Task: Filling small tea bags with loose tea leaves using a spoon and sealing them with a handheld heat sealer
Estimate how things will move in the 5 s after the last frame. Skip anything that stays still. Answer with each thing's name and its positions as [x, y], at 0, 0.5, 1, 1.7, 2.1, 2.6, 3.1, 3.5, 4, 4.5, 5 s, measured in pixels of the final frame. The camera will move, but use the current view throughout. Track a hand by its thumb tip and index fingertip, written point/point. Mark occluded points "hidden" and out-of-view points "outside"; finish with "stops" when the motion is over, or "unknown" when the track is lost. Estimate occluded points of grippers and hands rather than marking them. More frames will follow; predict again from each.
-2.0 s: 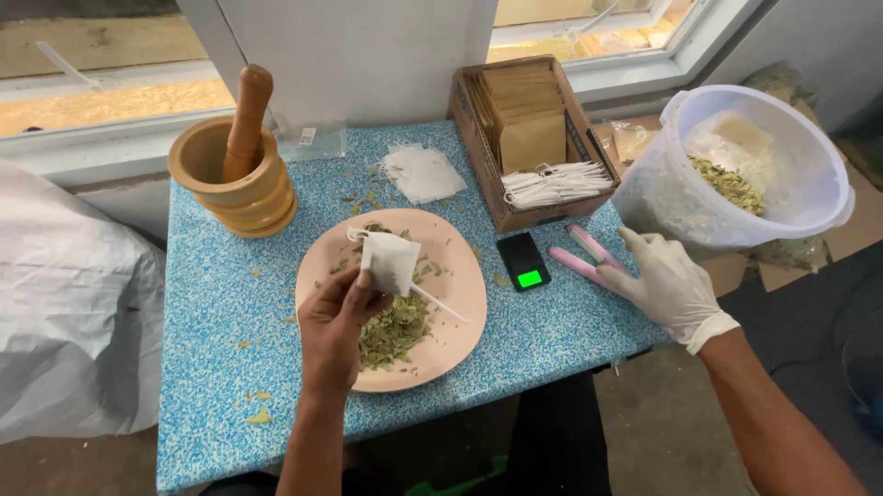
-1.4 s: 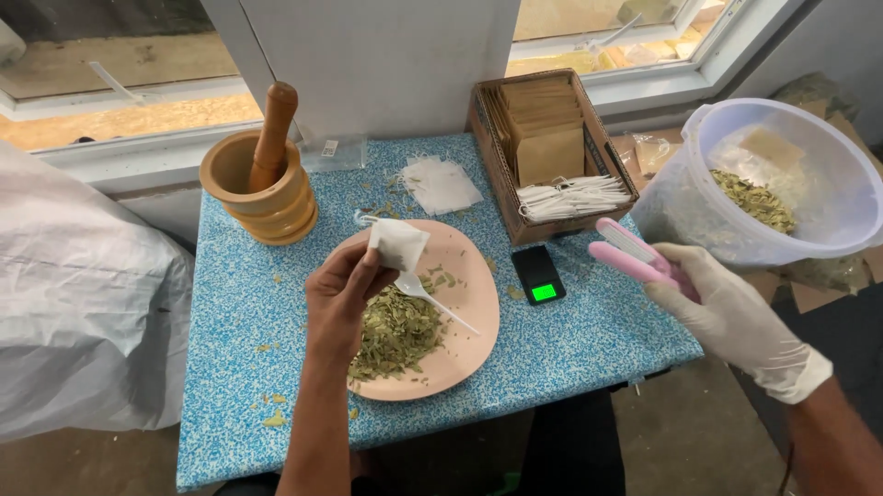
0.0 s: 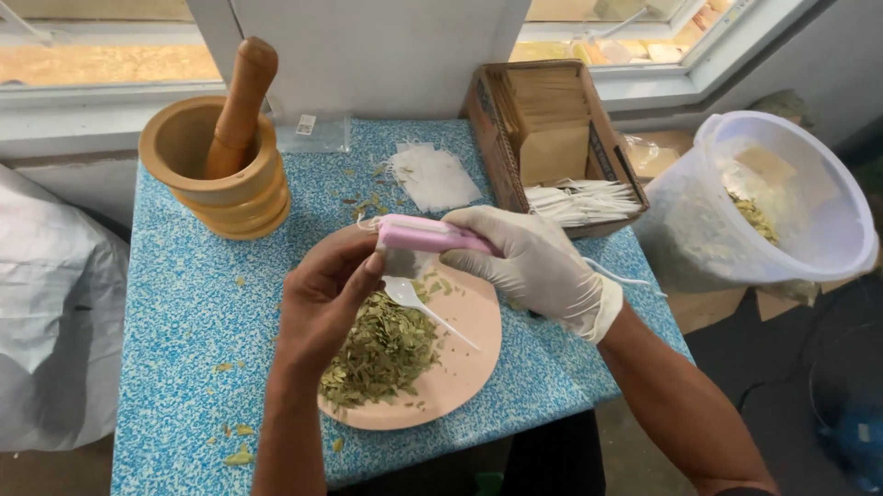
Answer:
white tea bag with string: [402, 260] [377, 216] [384, 227] [383, 231] [394, 241] [395, 246] [406, 250] [414, 259] [424, 273] [428, 282] [435, 293]
pink handheld heat sealer: [444, 238] [417, 195] [422, 213] [430, 227] [435, 234] [432, 238] [448, 242] [456, 245] [462, 260] [464, 268] [480, 279]
left hand: [380, 255]/[384, 232] [368, 207]/[371, 193] [374, 219]/[375, 219] [376, 227]/[376, 225] [378, 239]/[382, 225] [379, 240]/[384, 232] [393, 245]/[407, 238] [393, 254]/[403, 238] [410, 266]/[412, 255] [414, 273]/[412, 268] [426, 288]/[427, 283]
right hand: [441, 257]/[441, 220] [418, 213]/[411, 181] [424, 229]/[420, 203] [434, 242]/[427, 214] [438, 250]/[431, 231] [437, 251]/[427, 229] [449, 257]/[442, 233] [458, 262]/[456, 232] [462, 277]/[461, 245] [465, 283]/[462, 252] [477, 296]/[477, 262]

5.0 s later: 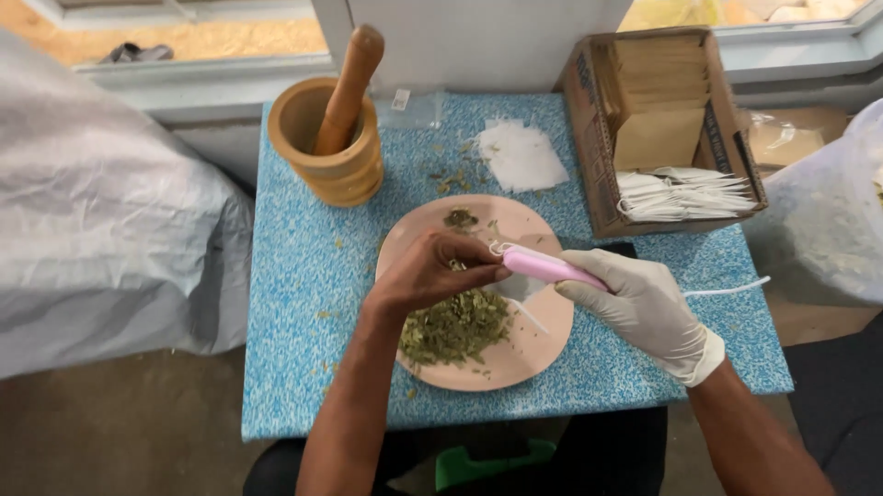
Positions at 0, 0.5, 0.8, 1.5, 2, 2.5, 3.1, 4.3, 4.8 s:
white tea bag with string: [513, 282] [501, 279] [472, 274] [471, 264] [489, 269] [535, 254] [655, 150] hidden hidden
pink handheld heat sealer: [559, 271] [609, 287] [704, 282] [704, 288] [724, 301] stops
left hand: [505, 277]/[506, 271] [481, 284]/[483, 280] [455, 280]/[455, 273] [446, 271]/[450, 257] [473, 274]/[471, 264] [458, 281]/[462, 258] [406, 256]/[410, 245] [378, 253]/[413, 245] [352, 250]/[393, 239]
right hand: [554, 288]/[557, 254] [604, 312]/[586, 261] [705, 304]/[710, 264] [693, 316]/[715, 271] [514, 299]/[511, 207] [541, 258]/[521, 260] [673, 133]/[659, 138] [653, 175]/[653, 175] [670, 141]/[680, 133]

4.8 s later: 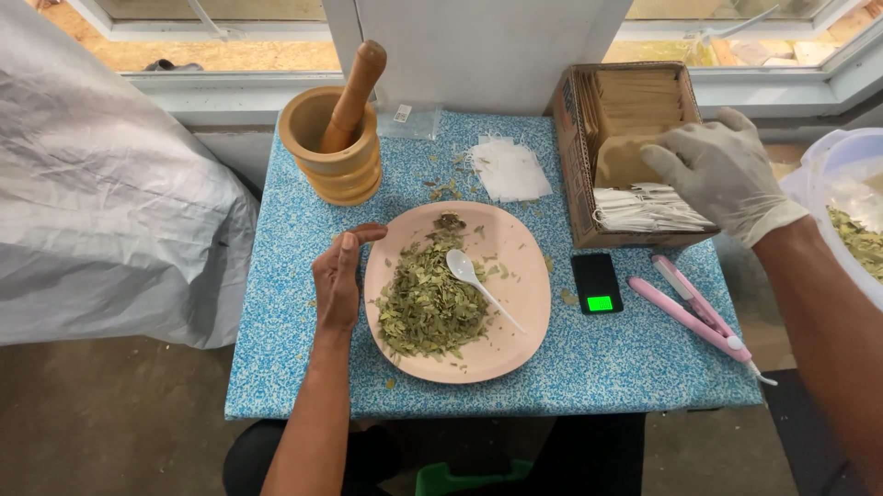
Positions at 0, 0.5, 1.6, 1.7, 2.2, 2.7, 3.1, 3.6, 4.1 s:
white tea bag with string: hidden [496, 167] [494, 181] [488, 196] [501, 165] [518, 124] [424, 246] [415, 272] [431, 283]
left hand: [343, 231]/[383, 228] [370, 237]/[384, 232] [411, 250]/[403, 221] [418, 245]/[408, 214] [374, 246]/[381, 231] [375, 247]/[381, 234] [400, 254]/[427, 242] [415, 264]/[406, 260] [451, 307]/[428, 265]
right hand: [640, 153]/[651, 148] [522, 201]/[518, 178] [504, 188]/[509, 183] [497, 178]/[501, 173] [515, 171]/[519, 168] [537, 121]/[530, 110] [460, 265]/[437, 256] [465, 256]/[457, 243] [439, 283]/[426, 272]

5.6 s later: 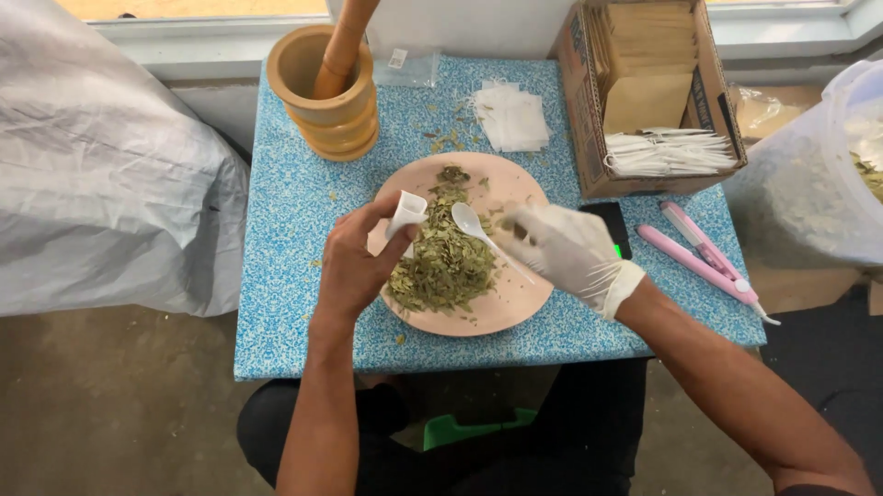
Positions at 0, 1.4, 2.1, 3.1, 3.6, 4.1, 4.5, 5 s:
white tea bag with string: [407, 218] [395, 204] [401, 207] [449, 238] [450, 242] [448, 239] [451, 238] [408, 216]
white plastic spoon: [486, 238] [481, 295] [502, 254] [529, 206] [501, 220] [493, 220] [485, 220] [545, 222]
left hand: [415, 230]/[400, 200] [405, 210]/[388, 178] [410, 214]/[393, 183] [456, 250]/[454, 211] [462, 253]/[458, 211] [459, 253]/[456, 204] [466, 253]/[461, 206] [426, 226]/[404, 178]
right hand: [496, 238]/[504, 228] [510, 292]/[495, 288] [527, 256]/[508, 246] [567, 201]/[543, 193] [539, 211]/[509, 205] [537, 204]/[499, 198] [535, 204]/[501, 203] [577, 211]/[575, 222]

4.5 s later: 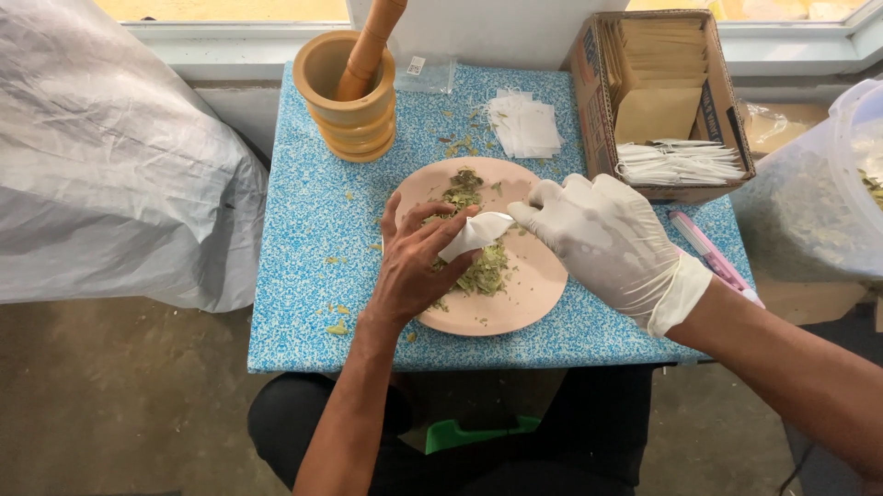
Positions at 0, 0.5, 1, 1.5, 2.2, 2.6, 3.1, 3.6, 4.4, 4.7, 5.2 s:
white tea bag with string: [465, 238] [424, 216] [435, 221] [445, 228] [465, 246] [445, 234] [451, 235] [452, 235] [444, 232] [444, 234] [451, 242]
white plastic spoon: [499, 220] [556, 225] [519, 248] [541, 232] [549, 209] [538, 240] [537, 237] [535, 230] [534, 285] [504, 264] [521, 244]
left hand: [479, 254]/[476, 207] [441, 226]/[421, 179] [449, 230]/[432, 184] [461, 239]/[448, 192] [478, 258]/[473, 209] [459, 247]/[445, 191] [466, 249]/[453, 194] [466, 248]/[457, 198] [458, 244]/[448, 195] [457, 245]/[449, 198] [462, 254]/[456, 206]
right hand: [548, 206]/[515, 204] [587, 215]/[585, 226] [540, 244]/[523, 241] [572, 229]/[551, 226] [581, 207]/[556, 201] [568, 235]/[549, 232] [569, 232]/[551, 226] [568, 227]/[547, 224] [559, 268]/[553, 274] [520, 262]/[514, 261] [556, 239]/[537, 234]

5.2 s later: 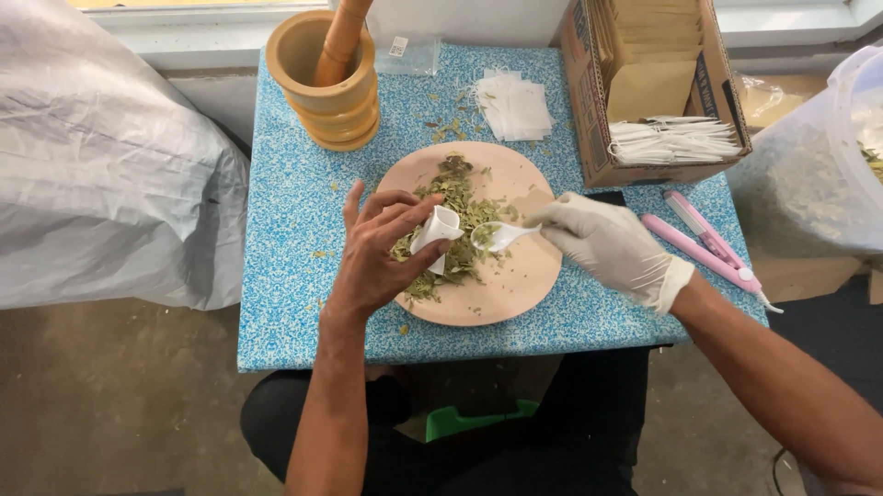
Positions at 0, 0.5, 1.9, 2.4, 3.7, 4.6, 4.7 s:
white tea bag with string: [437, 234] [454, 243] [437, 224] [440, 228] [443, 240] [442, 223] [445, 223]
white plastic spoon: [510, 233] [519, 208] [488, 272] [500, 256] [489, 209] [487, 274] [487, 275]
left hand: [450, 246]/[441, 197] [465, 256]/[461, 203] [452, 236]/[438, 186] [453, 240]/[442, 189] [462, 251]/[456, 198] [456, 232]/[433, 177] [460, 233]/[436, 176]
right hand: [546, 227]/[527, 222] [554, 201]/[530, 197] [512, 268]/[513, 264] [527, 250]/[513, 245] [545, 179]/[533, 198] [513, 274]/[512, 266] [498, 274]/[499, 257]

